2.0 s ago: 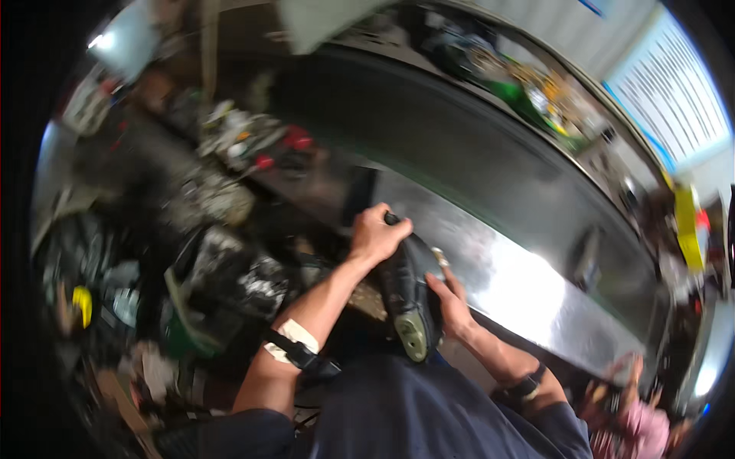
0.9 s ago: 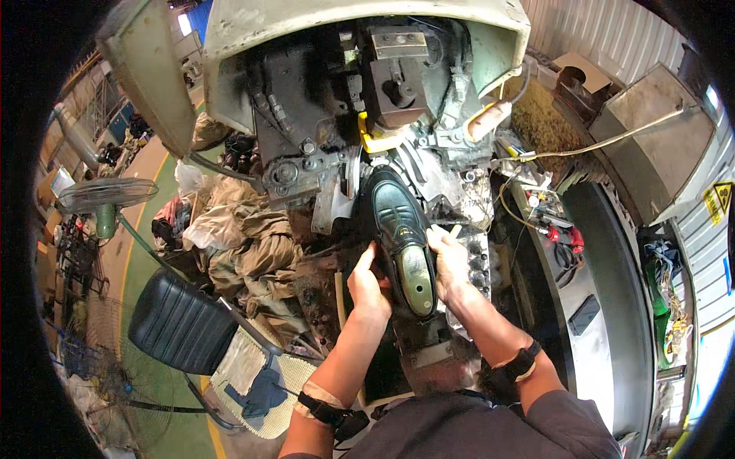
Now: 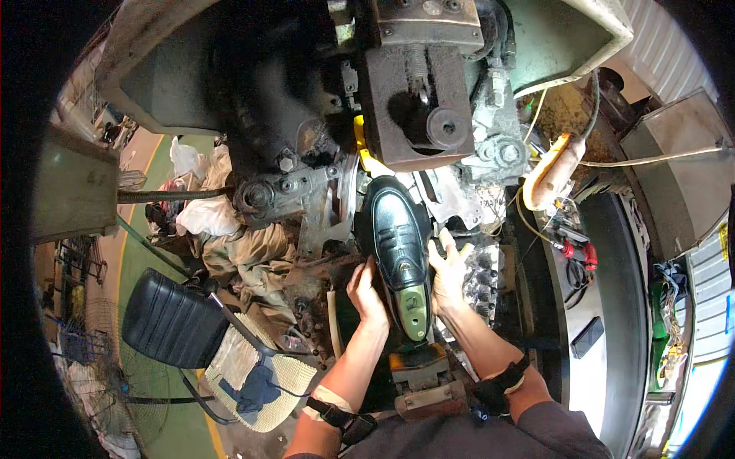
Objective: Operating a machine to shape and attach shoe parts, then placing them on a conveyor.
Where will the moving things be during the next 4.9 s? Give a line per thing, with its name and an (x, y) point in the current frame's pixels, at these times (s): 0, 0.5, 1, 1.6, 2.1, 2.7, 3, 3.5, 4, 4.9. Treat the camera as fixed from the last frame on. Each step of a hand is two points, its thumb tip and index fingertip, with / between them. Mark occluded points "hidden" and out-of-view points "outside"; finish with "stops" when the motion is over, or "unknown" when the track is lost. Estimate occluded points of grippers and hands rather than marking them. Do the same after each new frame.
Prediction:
black leather shoe on a green last: (401, 252) (405, 262) (407, 258) (398, 250) (392, 246) (394, 256) (396, 258) (393, 263) (401, 276) (401, 281)
left hand: (369, 259)/(378, 260) (368, 257)/(381, 253) (371, 264)/(396, 255) (354, 270)/(365, 266) (430, 299)/(374, 257) (421, 300)/(371, 260) (423, 301)/(370, 260) (413, 290)/(367, 262) (410, 285)/(374, 254) (378, 272)/(384, 258)
right hand: (428, 243)/(439, 227) (437, 238)/(431, 233) (437, 261)/(411, 259) (444, 280)/(450, 251) (452, 303)/(458, 292) (448, 302)/(453, 292) (447, 300)/(450, 286) (448, 299)/(452, 289) (451, 300)/(451, 284) (461, 297)/(467, 298)

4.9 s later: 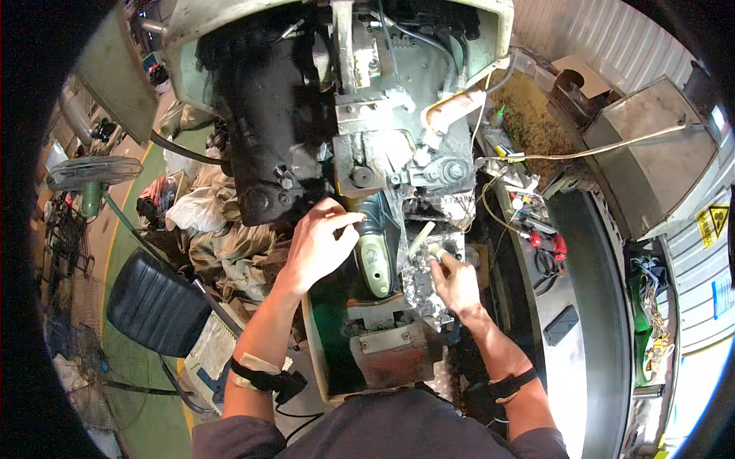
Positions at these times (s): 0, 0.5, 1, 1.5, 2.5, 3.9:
black leather shoe on a green last: (373, 235) (368, 228) (372, 298) (530, 352) (597, 456) (597, 456)
left hand: (353, 226)/(359, 216) (310, 298)/(312, 290) (346, 266)/(338, 231) (521, 296)/(511, 285) (555, 274)/(557, 265) (544, 202)/(542, 186)
right hand: (434, 263)/(439, 266) (361, 275)/(406, 206) (405, 357)/(430, 284) (509, 403)/(552, 374) (555, 387)/(556, 384) (592, 360)/(583, 359)

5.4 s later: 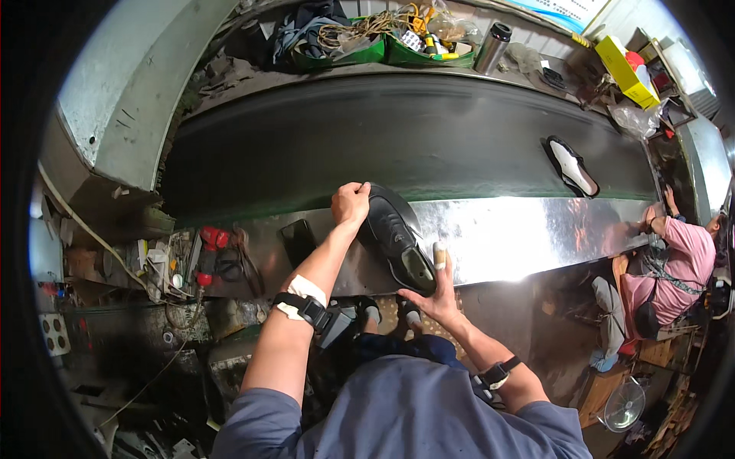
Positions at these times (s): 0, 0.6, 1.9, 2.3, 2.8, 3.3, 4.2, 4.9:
black leather shoe on a green last: (396, 239) (404, 265) outside outside (228, 454) (229, 455) (220, 454) outside
left hand: (368, 183)/(363, 190) (381, 217)/(363, 217) outside outside outside outside outside outside
right hand: (403, 289)/(436, 250) (427, 310)/(440, 268) outside/(216, 455) (219, 458)/(210, 441) (220, 447)/(208, 427) (213, 447)/(210, 431) (216, 449)/(218, 447) (228, 455)/(230, 458)

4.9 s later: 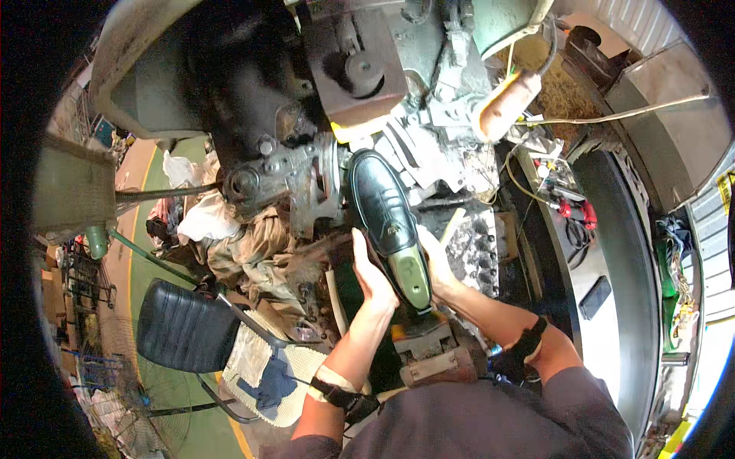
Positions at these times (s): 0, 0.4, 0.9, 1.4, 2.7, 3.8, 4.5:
black leather shoe on a green last: (388, 225) (392, 219) (386, 217) (376, 205) (383, 225) (383, 222) (400, 235)
left hand: (354, 231)/(383, 216) (349, 223)/(379, 214) (351, 220)/(376, 215) (422, 251)/(351, 219) (420, 253)/(356, 226) (421, 250)/(356, 223) (408, 328)/(396, 311)
right hand: (418, 230)/(399, 228) (421, 222)/(400, 220) (422, 221)/(414, 223) (446, 274)/(452, 267) (449, 263)/(455, 262) (453, 254)/(455, 251) (419, 282)/(448, 220)

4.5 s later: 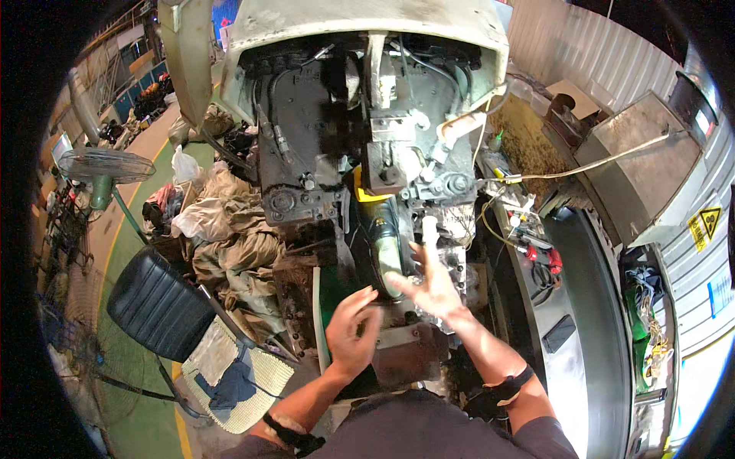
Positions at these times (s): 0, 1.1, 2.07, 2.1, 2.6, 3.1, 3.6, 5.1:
black leather shoe on a green last: (382, 239) (414, 328) (597, 422) (601, 429) outside stops
left hand: (378, 315)/(371, 295) (423, 308)/(412, 275) (524, 371)/(522, 355) (519, 372)/(519, 356) (542, 348)/(546, 338) (555, 251)/(553, 232) (585, 253)/(580, 255) (555, 412)/(558, 406)
right hand: (393, 278)/(421, 234) (418, 393)/(458, 338) (602, 436)/(596, 427) (606, 441)/(600, 432) (556, 418)/(564, 416) (566, 408)/(578, 406) (596, 348)/(590, 360) (586, 431)/(580, 424)

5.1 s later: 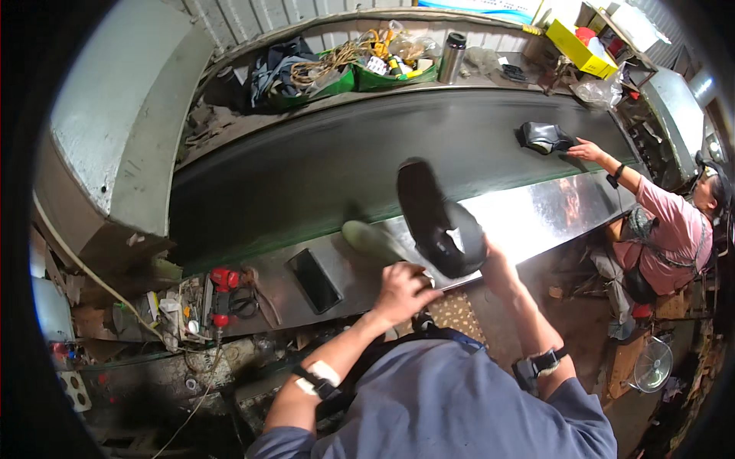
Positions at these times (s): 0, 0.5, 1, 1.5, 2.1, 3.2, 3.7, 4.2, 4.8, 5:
black leather shoe upper: (440, 220) (371, 252) (401, 276) (407, 305) outside outside outside outside outside outside
green shoe last: (379, 247) (398, 276) (416, 304) (433, 329) (379, 458) outside outside outside outside outside
left hand: (436, 293)/(428, 282) (336, 219)/(331, 219) (378, 248)/(358, 251) (368, 265)/(358, 266) outside outside outside outside outside outside
right hand: (484, 233)/(466, 233) (399, 298)/(407, 268) (435, 318)/(442, 282) (427, 281)/(421, 265) (308, 455)/(304, 448) outside outside/(231, 451) outside outside outside

